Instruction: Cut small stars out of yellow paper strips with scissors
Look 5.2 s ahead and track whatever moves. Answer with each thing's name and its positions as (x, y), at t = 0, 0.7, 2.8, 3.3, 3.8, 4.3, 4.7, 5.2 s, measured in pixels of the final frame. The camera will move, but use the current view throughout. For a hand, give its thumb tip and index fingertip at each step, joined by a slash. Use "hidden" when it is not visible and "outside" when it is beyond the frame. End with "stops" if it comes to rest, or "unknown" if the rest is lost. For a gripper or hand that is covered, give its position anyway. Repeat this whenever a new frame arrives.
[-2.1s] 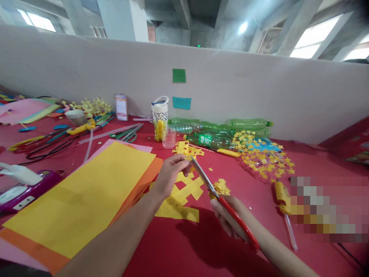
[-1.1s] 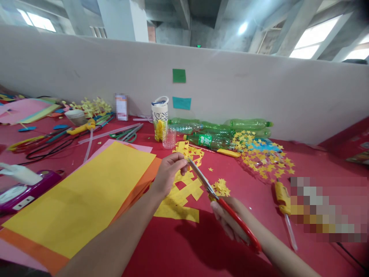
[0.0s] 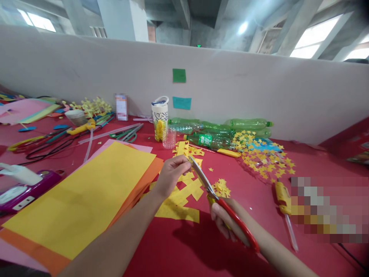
red-handled scissors: (217, 199) (217, 199) hidden (255, 170) (253, 171) (253, 172) (246, 166) (250, 171)
left hand: (190, 163)/(189, 172) (189, 164)/(187, 173) (173, 159)/(176, 152) (176, 171)/(180, 161) (171, 165)/(176, 156) unknown

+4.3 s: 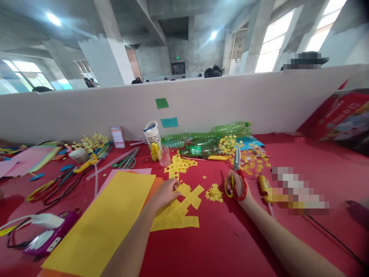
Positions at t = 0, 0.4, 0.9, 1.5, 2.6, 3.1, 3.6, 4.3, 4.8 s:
red-handled scissors: (237, 173) (228, 170) (231, 174) (235, 173) (227, 176) (221, 186) (217, 194) stops
yellow paper strip: hidden (174, 194) (170, 197) (172, 200) (199, 196) (189, 192) (182, 189) stops
right hand: (226, 174)/(224, 172) (222, 170)/(219, 177) (223, 175)/(225, 183) (228, 173)/(228, 181) (219, 180)/(224, 192) (214, 192)/(223, 198) (212, 200)/(222, 208) (212, 199)/(218, 207) (210, 195)/(218, 207)

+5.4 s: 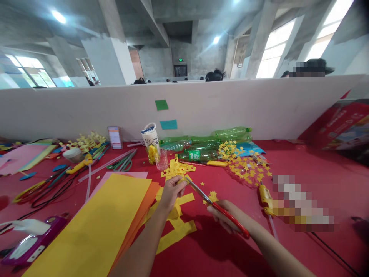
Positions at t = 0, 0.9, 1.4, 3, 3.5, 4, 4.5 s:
yellow paper strip: (176, 197) (184, 201) (185, 201) hidden (164, 195) (161, 187) (159, 181)
right hand: (208, 209)/(217, 221) (207, 205)/(213, 221) (206, 206)/(210, 223) (212, 199)/(213, 218) (201, 208)/(209, 222) stops

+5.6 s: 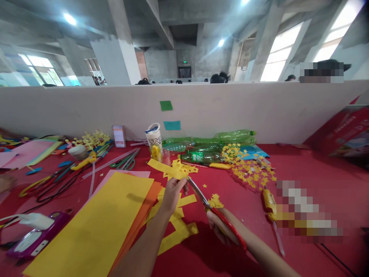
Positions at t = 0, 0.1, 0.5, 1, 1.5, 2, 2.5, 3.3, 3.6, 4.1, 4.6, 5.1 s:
yellow paper strip: (168, 169) (168, 169) (169, 169) (171, 168) (170, 168) (179, 182) (179, 182) (170, 170) (173, 166) (181, 161) (183, 163) (185, 164)

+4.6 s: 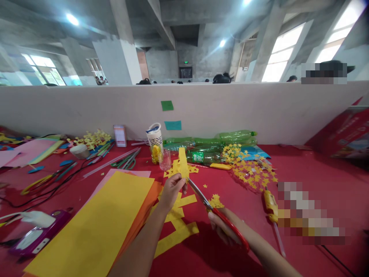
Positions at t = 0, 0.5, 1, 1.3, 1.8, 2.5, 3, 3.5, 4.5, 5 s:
yellow paper strip: (183, 163) (186, 164) (185, 164) (185, 166) (187, 165) (180, 165) (177, 166) (177, 165) (190, 164) (204, 168)

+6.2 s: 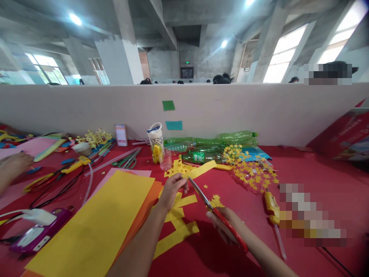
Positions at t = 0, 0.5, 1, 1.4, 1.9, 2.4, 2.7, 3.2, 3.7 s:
yellow paper strip: (202, 169) (207, 176) (210, 183) (210, 183) (208, 183) (199, 169) (194, 168) (195, 172) (195, 172)

